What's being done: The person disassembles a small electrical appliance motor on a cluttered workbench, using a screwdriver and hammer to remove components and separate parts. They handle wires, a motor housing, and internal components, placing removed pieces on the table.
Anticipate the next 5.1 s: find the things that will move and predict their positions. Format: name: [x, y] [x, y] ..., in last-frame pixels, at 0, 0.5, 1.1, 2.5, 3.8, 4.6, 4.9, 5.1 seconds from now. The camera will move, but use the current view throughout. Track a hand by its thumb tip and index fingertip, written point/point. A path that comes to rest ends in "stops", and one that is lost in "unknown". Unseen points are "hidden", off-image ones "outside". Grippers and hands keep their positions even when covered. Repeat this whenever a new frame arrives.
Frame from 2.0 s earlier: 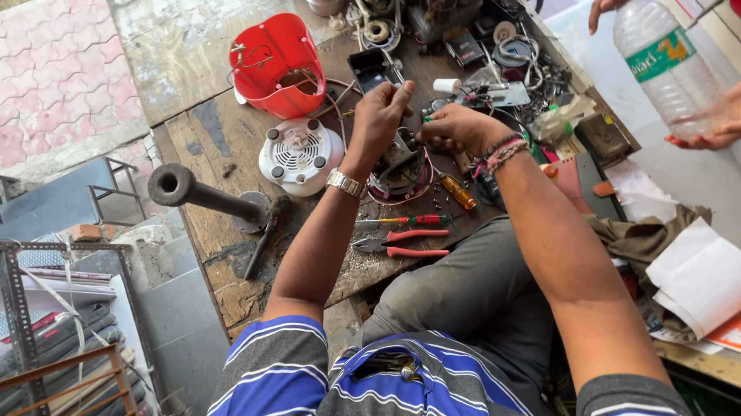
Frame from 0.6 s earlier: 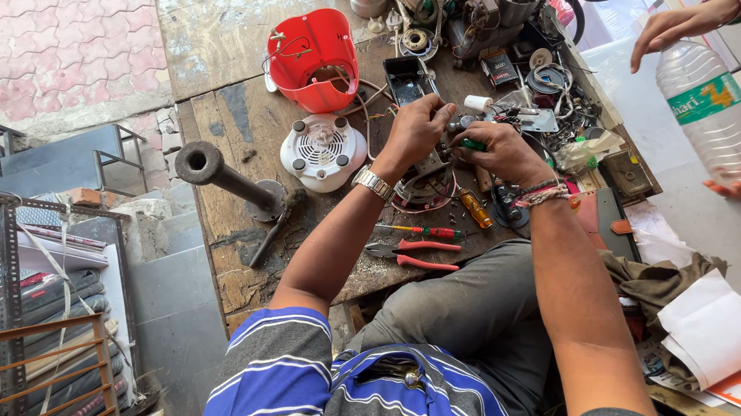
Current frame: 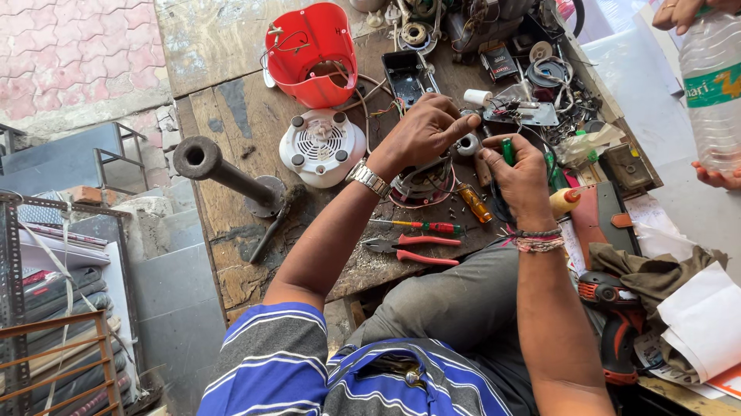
green-handled screwdriver: [506, 148] [474, 145] [467, 142] [505, 153] [511, 186] [524, 178] [527, 171] [527, 172]
motor stator with metal frame: [424, 176] [426, 181] [423, 180] [426, 177] [433, 169] [436, 155] stops
left hand: [475, 123]/[459, 138] [479, 126]/[464, 138] [470, 119]/[453, 125] [469, 141]/[468, 128] [466, 127]/[476, 119] [363, 161]/[353, 162] [352, 186]/[341, 188] [358, 185]/[356, 184]
right hand: [482, 150]/[482, 147] [458, 156]/[456, 147] [455, 149]/[454, 136] [477, 147]/[476, 139] [494, 181]/[495, 177] [509, 171]/[510, 168] [512, 166]/[521, 157] [512, 164]/[520, 160]

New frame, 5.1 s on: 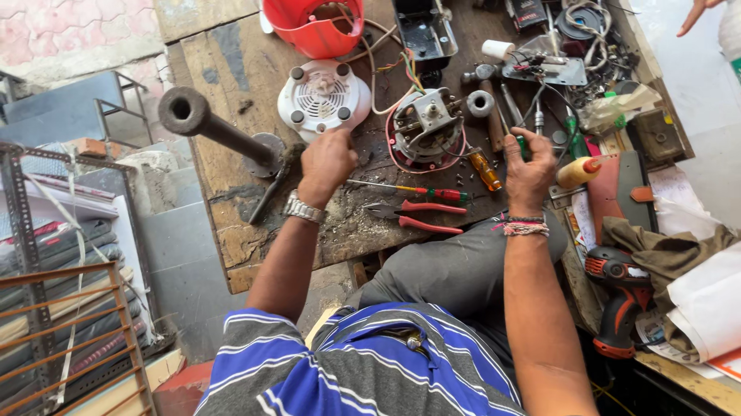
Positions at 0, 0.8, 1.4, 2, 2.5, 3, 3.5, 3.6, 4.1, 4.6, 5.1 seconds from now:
green-handled screwdriver: [521, 143] [544, 141] [561, 130] stops
motor stator with metal frame: [427, 121] [427, 121] [427, 121] [427, 121] [427, 117] [427, 119] [430, 115] [430, 114] [438, 106] stops
wooden-handled hammer: [491, 110] [491, 110] [491, 110] [491, 110] [491, 110] [491, 110] [491, 110] [491, 110] [509, 88] [508, 94] [535, 102]
left hand: [348, 151]/[347, 150] [371, 161]/[362, 143] [390, 147]/[380, 125] [419, 168]/[370, 105] [444, 162]/[381, 88] [438, 161]/[372, 88] [447, 158]/[377, 82] [446, 157]/[379, 81] [456, 147]/[392, 69] [451, 159]/[397, 70] [452, 154]/[394, 68]
right hand: [507, 135]/[515, 130] [548, 142]/[555, 142] [543, 142]/[567, 130] [453, 182]/[455, 182] [433, 206]/[437, 190] [507, 151]/[511, 149] [497, 124]/[509, 117] [492, 130]/[507, 119] [509, 123]/[523, 114] [507, 122]/[525, 108] [533, 130]/[524, 138]

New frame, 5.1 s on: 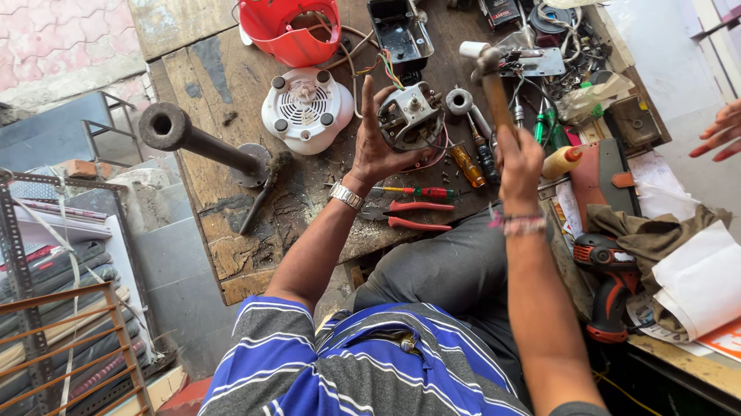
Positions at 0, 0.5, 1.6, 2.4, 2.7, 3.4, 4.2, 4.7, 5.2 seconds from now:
motor stator with metal frame: [411, 113] [404, 101] [407, 107] [408, 101] [400, 100] [394, 53] [417, 26] [429, 21] [407, 22]
wooden-handled hammer: [498, 102] [471, 190] [496, 179] [455, 195] [507, 170] [515, 156] stops
left hand: [427, 155]/[365, 78] [425, 139]/[357, 66] [424, 148]/[382, 76] [430, 144]/[384, 73] [422, 145]/[377, 74] [422, 104]/[368, 27] [377, 7]/outside [396, 7]/outside [361, 5]/outside
right hand: [502, 127]/[496, 135] [457, 209]/[459, 195] [486, 196]/[484, 190] [448, 215]/[447, 199] [493, 190]/[509, 173] [506, 173]/[530, 149] [507, 176]/[518, 158] stops

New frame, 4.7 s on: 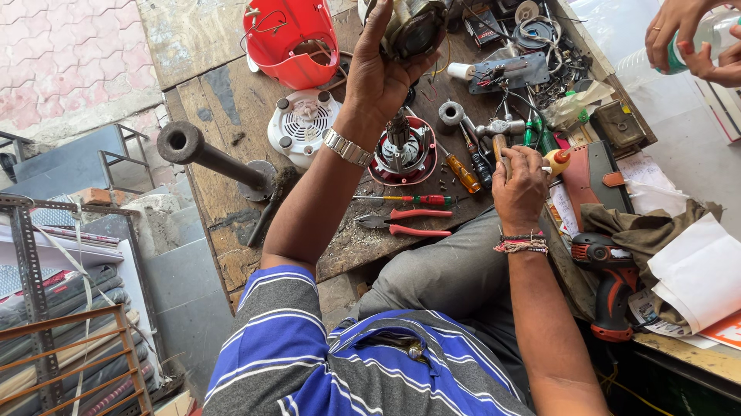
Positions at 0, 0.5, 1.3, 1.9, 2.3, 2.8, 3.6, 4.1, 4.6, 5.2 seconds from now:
motor stator with metal frame: [412, 25] [392, 25] [392, 20] [409, 17] [422, 16] [449, 34] [413, 52] [395, 56] [364, 60] [335, 63]
amber-handled screwdriver: [462, 173] [462, 173] [462, 173] [462, 173] [462, 173] [462, 173] [462, 173] [462, 166] [461, 161] [470, 151]
left hand: [382, 12]/[406, 1] [351, 11]/outside [353, 10]/outside [370, 1]/outside [430, 29]/outside [461, 86]/outside [437, 80]/[385, 15] [422, 87]/[345, 13] [388, 97]/[309, 30] [368, 87]/[284, 34]
right hand: [498, 167]/[505, 151] [497, 164]/[503, 152] [497, 165]/[501, 154] [497, 165]/[502, 154] [496, 166]/[501, 154] [497, 167]/[501, 155] [476, 171]/[487, 158] [470, 177]/[486, 173] [465, 178]/[480, 163] [477, 167]/[488, 153]

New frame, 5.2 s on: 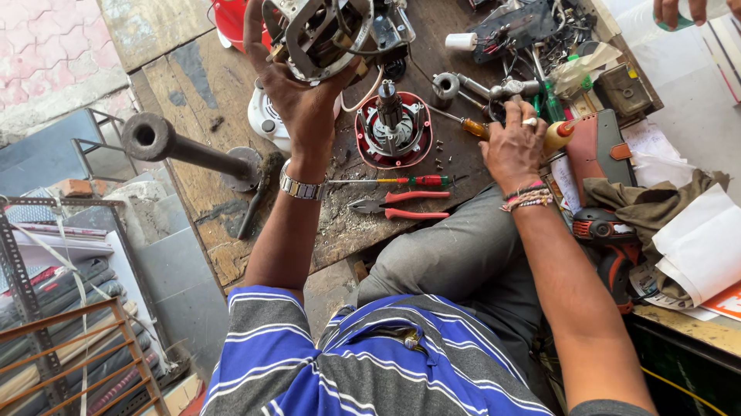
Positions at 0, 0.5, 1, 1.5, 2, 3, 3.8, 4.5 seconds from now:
motor stator with metal frame: [318, 37] [296, 47] [290, 59] [392, 103] [405, 118] [431, 149] stops
motor rotor with fan: [390, 111] [395, 110] [404, 98] [520, 72] [531, 64] [479, 103] [490, 81] [442, 40]
metal motor end bracket: [393, 139] [397, 139] [395, 129] [489, 103] [491, 96] [481, 131] [488, 122] [530, 113]
amber-handled screwdriver: [475, 128] [489, 144] stops
left hand: [360, 66]/[253, 3] [342, 75]/[225, 29] [337, 89]/[255, 49] [410, 128]/[371, 89] [415, 153]/[373, 105] [469, 101]/[457, 75] [453, 71]/[453, 60] [415, 31]/[415, 20]
right hand: [481, 145]/[494, 130] [412, 122]/[418, 101] [429, 104]/[426, 106] [532, 93]/[531, 98] [534, 89]/[532, 89] [503, 129]/[549, 88] [464, 158]/[502, 96] [506, 143]/[568, 83]

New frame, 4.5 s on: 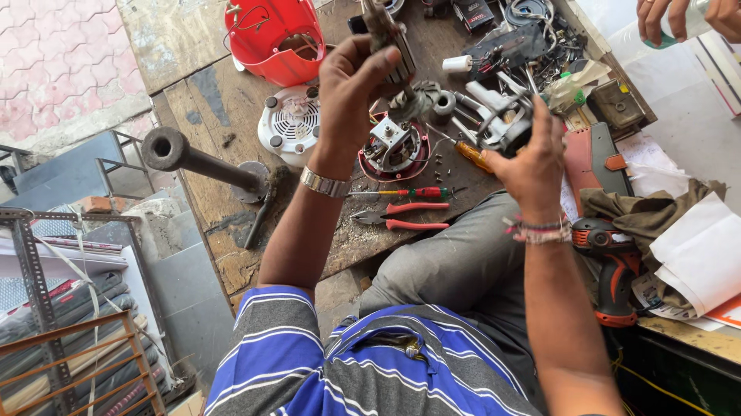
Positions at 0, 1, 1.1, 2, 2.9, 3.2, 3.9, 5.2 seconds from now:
motor rotor with fan: [393, 55] [404, 144] [404, 142] [408, 151] [415, 117] [412, 113] [399, 107] hidden
metal motor end bracket: [505, 125] [462, 122] [462, 121] [448, 159] stops
left hand: [388, 51]/[390, 42] [411, 149]/[403, 138] [411, 148]/[403, 137] [415, 161]/[401, 135] [394, 99]/[427, 95] [393, 96]/[431, 89] [378, 90]/[420, 72] [425, 20]/[426, 19]
right hand: [487, 153]/[540, 97] [459, 158]/[456, 133] [458, 159]/[457, 135] [441, 127]/[442, 121] [452, 163]/[457, 160] [460, 158]/[464, 157] [458, 159]/[461, 158] [446, 153]/[452, 152]

